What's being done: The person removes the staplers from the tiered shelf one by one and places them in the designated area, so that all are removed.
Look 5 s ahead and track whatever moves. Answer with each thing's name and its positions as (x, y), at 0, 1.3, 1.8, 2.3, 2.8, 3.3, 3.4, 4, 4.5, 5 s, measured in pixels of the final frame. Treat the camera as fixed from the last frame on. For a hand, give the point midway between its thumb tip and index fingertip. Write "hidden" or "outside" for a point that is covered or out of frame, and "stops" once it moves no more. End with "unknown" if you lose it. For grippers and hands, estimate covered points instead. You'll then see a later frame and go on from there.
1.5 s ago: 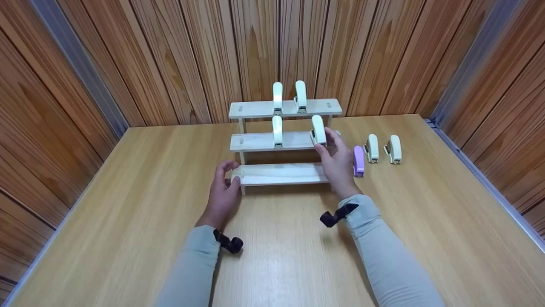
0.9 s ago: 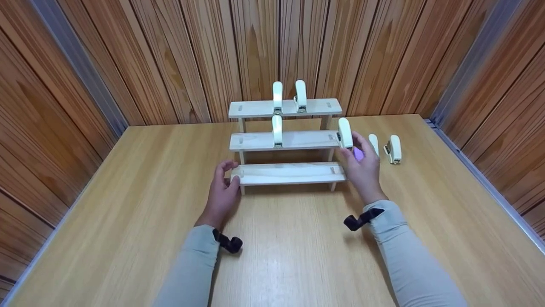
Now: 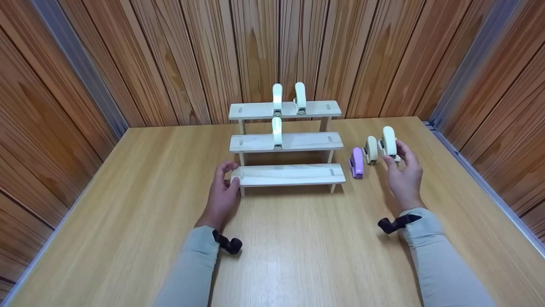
cream mini stapler: (388, 142) (414, 147) (412, 152) stops
right hand: (395, 148) (421, 152) (420, 155) (423, 157) (424, 158) (423, 158) (424, 157) (420, 152) (387, 144) (351, 136)

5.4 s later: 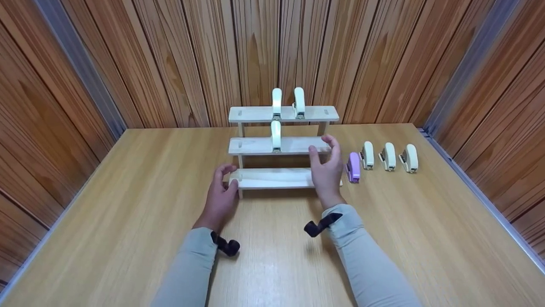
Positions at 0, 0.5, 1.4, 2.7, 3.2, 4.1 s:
cream mini stapler: (276, 136) (276, 136) (276, 136) (281, 136) (302, 141) (342, 157)
right hand: (322, 141) (300, 143) (280, 143) (284, 145) (307, 149) (348, 165)

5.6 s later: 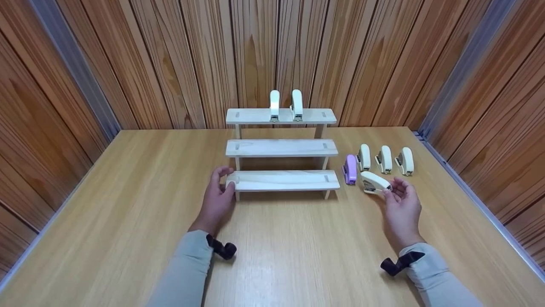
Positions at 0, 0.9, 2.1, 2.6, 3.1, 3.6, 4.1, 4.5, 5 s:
right hand: (393, 184) (381, 191) (382, 193) (374, 158) (347, 129) (321, 115) (306, 112) (300, 111) (299, 112)

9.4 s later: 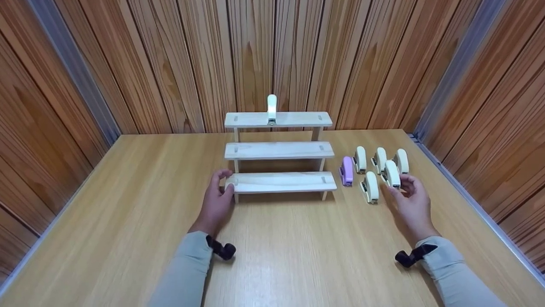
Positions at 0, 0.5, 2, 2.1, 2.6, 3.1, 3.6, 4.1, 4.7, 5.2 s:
right hand: (397, 181) (395, 185) (396, 188) (396, 186) (395, 167) (370, 140) (340, 122) (313, 112) (283, 113) (278, 111)

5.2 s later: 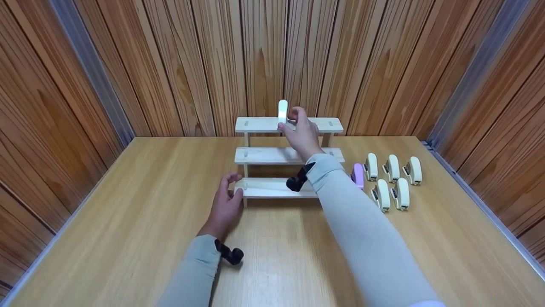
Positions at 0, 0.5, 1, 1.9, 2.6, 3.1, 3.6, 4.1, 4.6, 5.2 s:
cream mini stapler: (283, 113) (282, 114) (283, 114) (293, 118) (326, 132) (354, 144) (390, 161) (408, 174) (427, 186) (429, 192)
right hand: (288, 117) (285, 118) (285, 120) (296, 125) (331, 138) (360, 150) (393, 168) (414, 181) (433, 192) (434, 198)

